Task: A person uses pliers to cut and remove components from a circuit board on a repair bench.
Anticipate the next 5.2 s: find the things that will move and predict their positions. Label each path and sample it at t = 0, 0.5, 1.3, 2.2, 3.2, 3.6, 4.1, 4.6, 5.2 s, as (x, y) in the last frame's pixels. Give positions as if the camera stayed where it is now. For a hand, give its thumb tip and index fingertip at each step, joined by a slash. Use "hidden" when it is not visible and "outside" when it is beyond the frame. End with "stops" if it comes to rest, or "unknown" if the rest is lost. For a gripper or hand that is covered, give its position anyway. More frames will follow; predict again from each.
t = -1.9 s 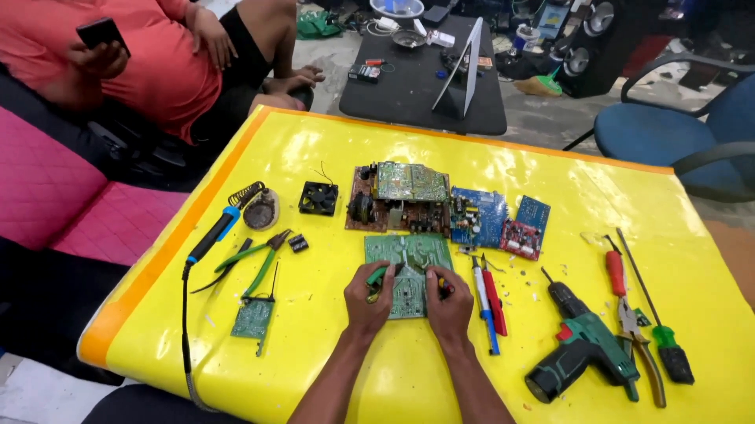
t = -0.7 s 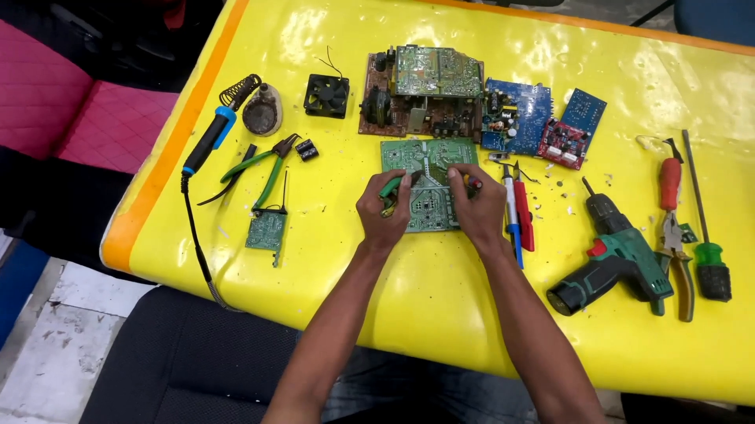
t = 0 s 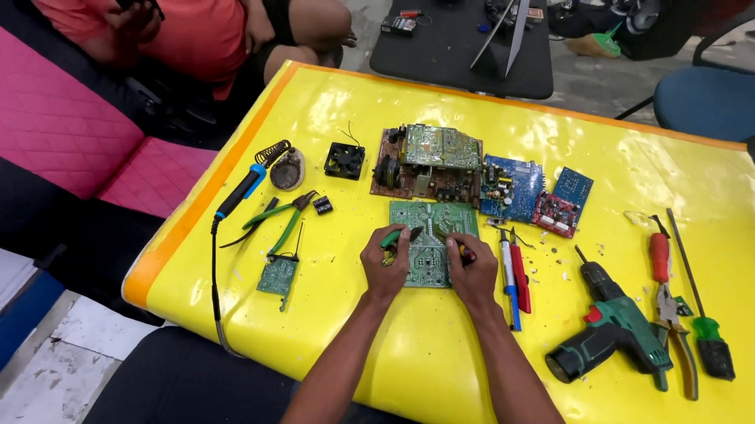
small red and yellow handled screwdriver: (461, 250) (467, 250) (470, 247) (475, 230) (469, 234) (470, 234) (465, 232) (473, 232) (476, 231)
right hand: (450, 240)/(449, 236) (455, 238)/(451, 236) (462, 235)/(453, 235) (468, 220)/(459, 220) (461, 223)/(450, 222) (461, 225)/(450, 224) (456, 219)/(448, 217) (464, 221)/(456, 219) (468, 220)/(460, 218)

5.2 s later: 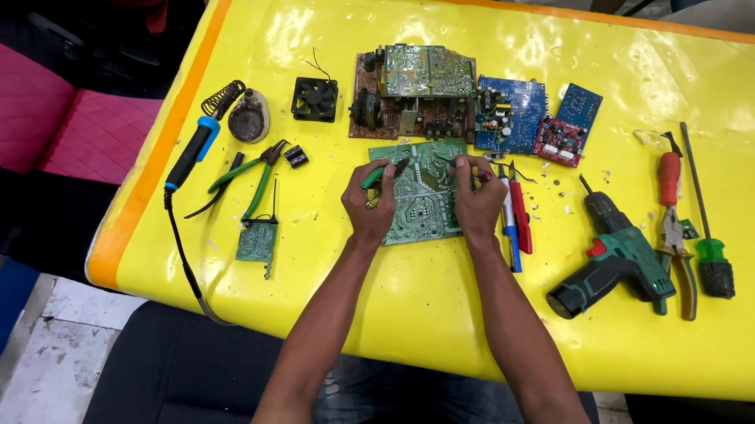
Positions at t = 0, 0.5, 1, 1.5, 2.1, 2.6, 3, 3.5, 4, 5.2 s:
green and yellow handled cutting pliers: (381, 175) (380, 176) (383, 181) (377, 176) (363, 177) (360, 180) (358, 183) (361, 182) (372, 186) (377, 196)
small red and yellow handled screwdriver: (473, 172) (476, 174) (467, 179) (451, 184) (448, 189) (442, 195) (447, 194) (460, 185) (457, 195) (455, 192)
left hand: (389, 168)/(387, 159) (387, 167)/(385, 159) (393, 170)/(391, 164) (383, 167)/(381, 160) (374, 168)/(372, 165) (370, 169)/(373, 168) (369, 171)/(372, 171) (373, 172)/(375, 170) (384, 177)/(384, 173) (387, 188)/(386, 183)
right hand: (463, 160)/(454, 158) (468, 162)/(457, 163) (457, 167)/(445, 172) (438, 173)/(434, 174) (434, 179)/(430, 178) (426, 187)/(420, 189) (432, 185)/(424, 187) (447, 176)/(435, 175) (441, 186)/(437, 183) (441, 184)/(438, 181)

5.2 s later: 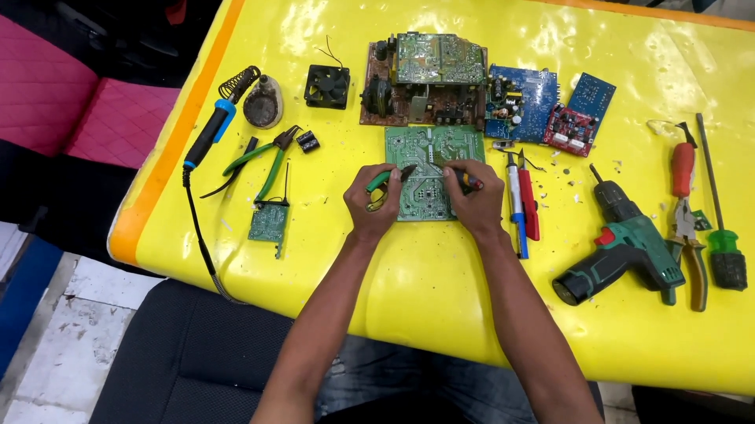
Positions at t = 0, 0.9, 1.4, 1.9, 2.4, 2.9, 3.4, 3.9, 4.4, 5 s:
small red and yellow handled screwdriver: (462, 178) (467, 176) (472, 177) (483, 174) (491, 173) (493, 174) (482, 172) (479, 172) (473, 173) (462, 183)
right hand: (449, 169)/(446, 166) (450, 166)/(449, 164) (457, 163)/(455, 166) (470, 162)/(465, 163) (486, 160)/(477, 164) (485, 161)/(476, 167) (470, 160)/(464, 163) (464, 160)/(460, 163) (459, 163)/(455, 163) (446, 174)/(443, 175)

